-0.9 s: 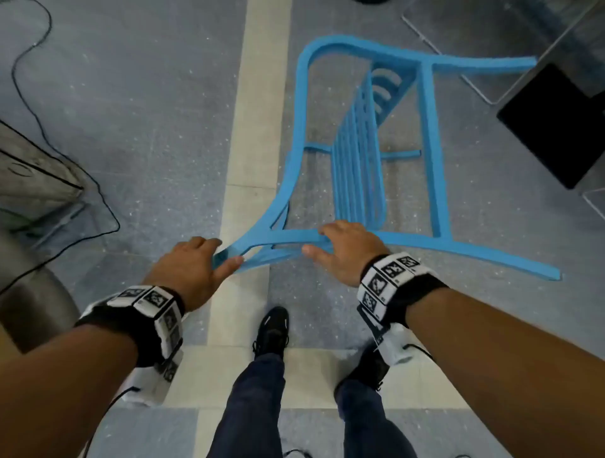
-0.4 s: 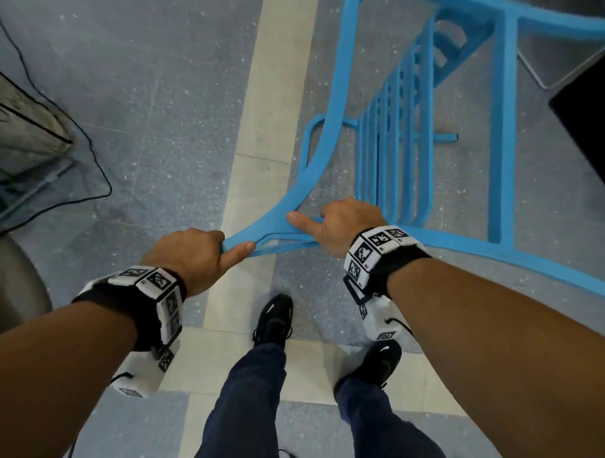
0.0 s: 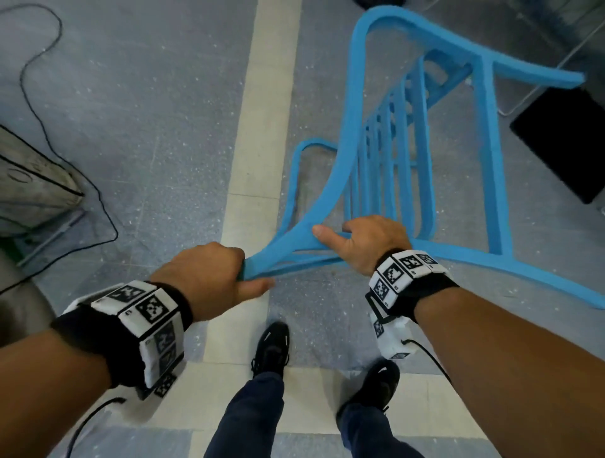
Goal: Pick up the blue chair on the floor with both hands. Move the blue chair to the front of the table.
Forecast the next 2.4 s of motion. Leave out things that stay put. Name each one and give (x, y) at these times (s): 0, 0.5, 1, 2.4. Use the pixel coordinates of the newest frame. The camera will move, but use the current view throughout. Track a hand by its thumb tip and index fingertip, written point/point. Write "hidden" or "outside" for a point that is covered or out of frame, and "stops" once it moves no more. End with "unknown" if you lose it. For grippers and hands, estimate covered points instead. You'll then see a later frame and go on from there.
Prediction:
blue slatted chair: (392, 170) outside outside outside
left hand: (273, 281)/(229, 282) outside unknown
right hand: (315, 232)/(355, 253) outside outside outside

